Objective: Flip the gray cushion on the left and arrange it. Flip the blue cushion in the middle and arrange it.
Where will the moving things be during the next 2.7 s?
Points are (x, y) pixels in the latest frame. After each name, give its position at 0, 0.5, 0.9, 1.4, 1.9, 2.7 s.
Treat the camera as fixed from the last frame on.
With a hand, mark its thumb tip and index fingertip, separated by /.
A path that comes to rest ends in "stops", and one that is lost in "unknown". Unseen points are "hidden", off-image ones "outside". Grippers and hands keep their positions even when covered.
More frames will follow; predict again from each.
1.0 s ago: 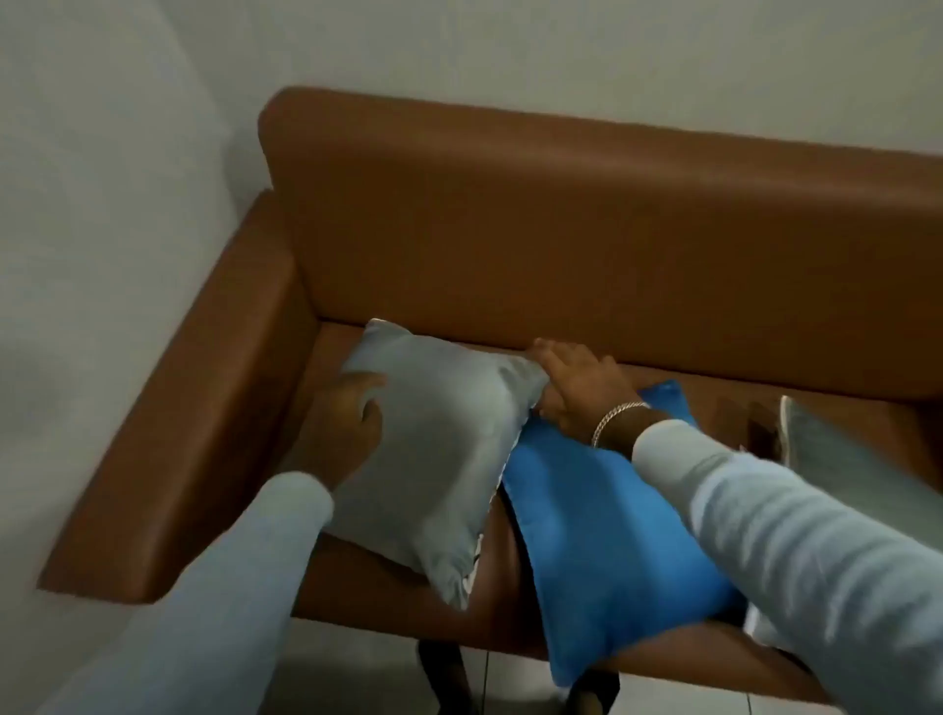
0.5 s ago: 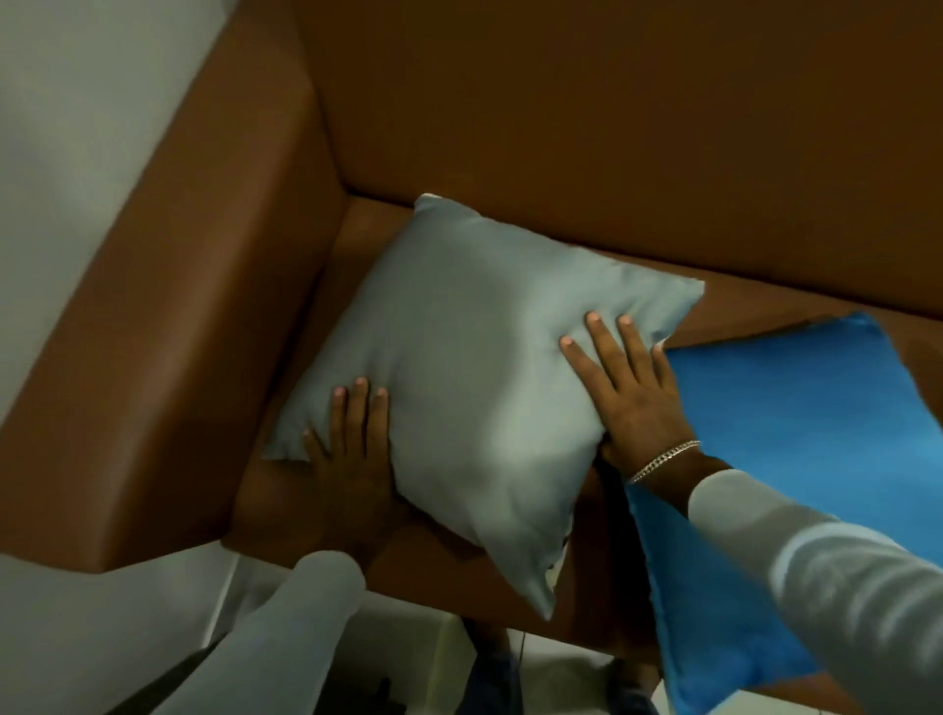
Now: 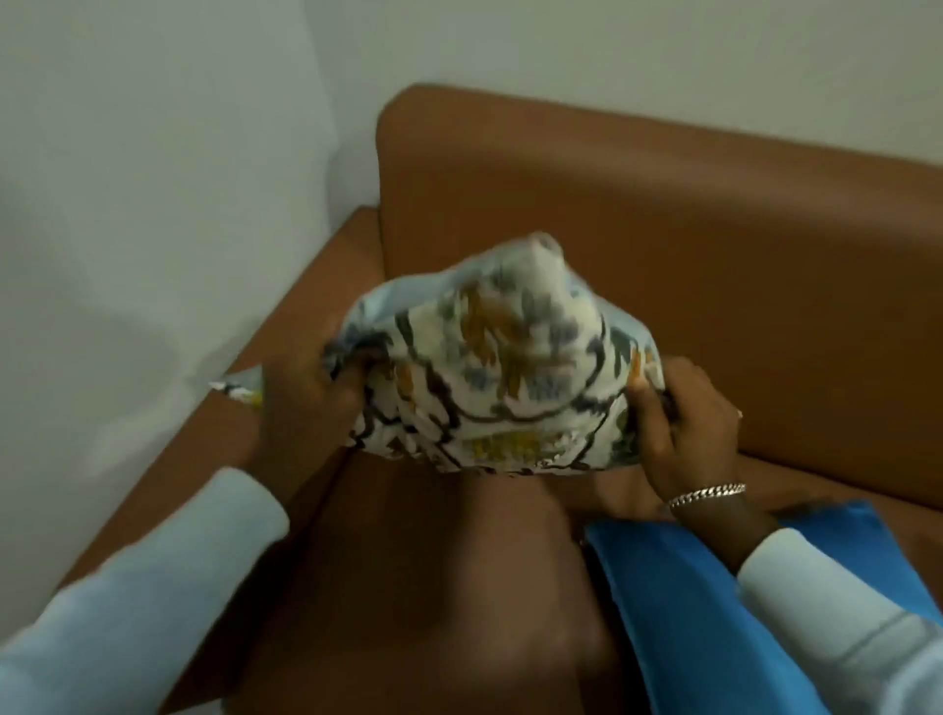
gray-backed cream floral cushion: (494, 369) (518, 311) (565, 306) (693, 340) stops
blue cushion with fan pattern: (449, 531) (755, 651) (755, 651) (755, 651) (805, 650) (814, 403)
left hand: (362, 347)/(365, 343) (412, 249)/(417, 265) (458, 323)/(450, 275) (663, 661)/(684, 583) (761, 605)/(738, 545) (764, 364)/(738, 360)
right hand: (640, 374)/(636, 387) (622, 282)/(624, 312) (645, 382)/(651, 345) outside outside outside

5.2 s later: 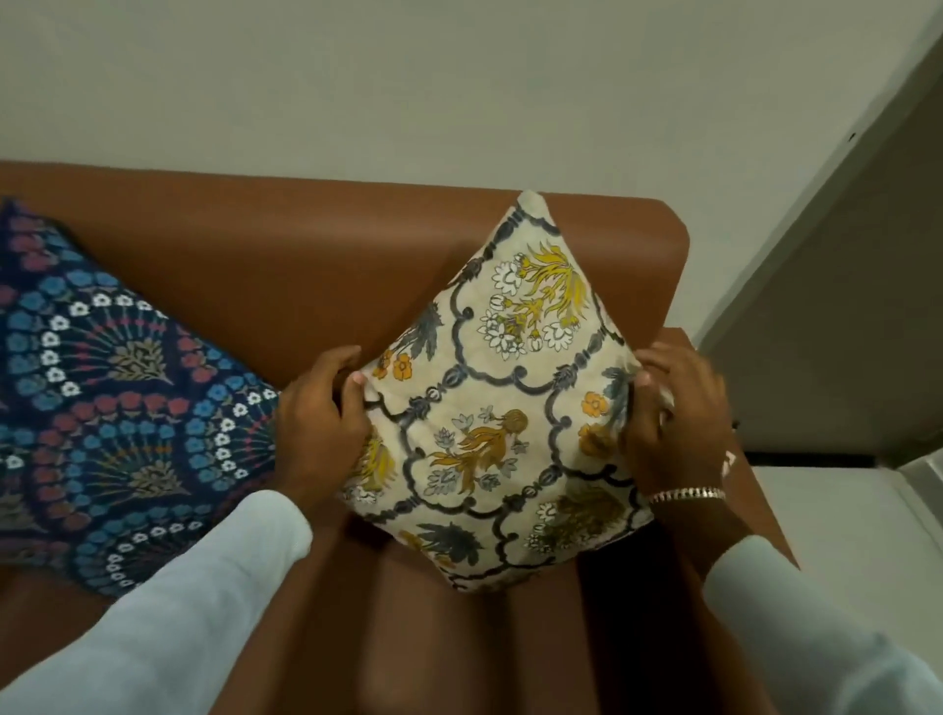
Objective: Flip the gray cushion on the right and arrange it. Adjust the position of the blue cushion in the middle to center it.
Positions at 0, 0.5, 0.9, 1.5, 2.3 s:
blue cushion with fan pattern: (88, 413) (88, 413) (79, 411) (36, 422) (36, 411)
gray-backed cream floral cushion: (501, 413) (528, 417) stops
left hand: (355, 371)/(358, 345) (69, 387)/(93, 360) outside outside outside
right hand: (652, 374)/(638, 357) (261, 428)/(251, 420) (216, 436)/(231, 362) (100, 438)/(115, 428) (171, 409)/(196, 373)

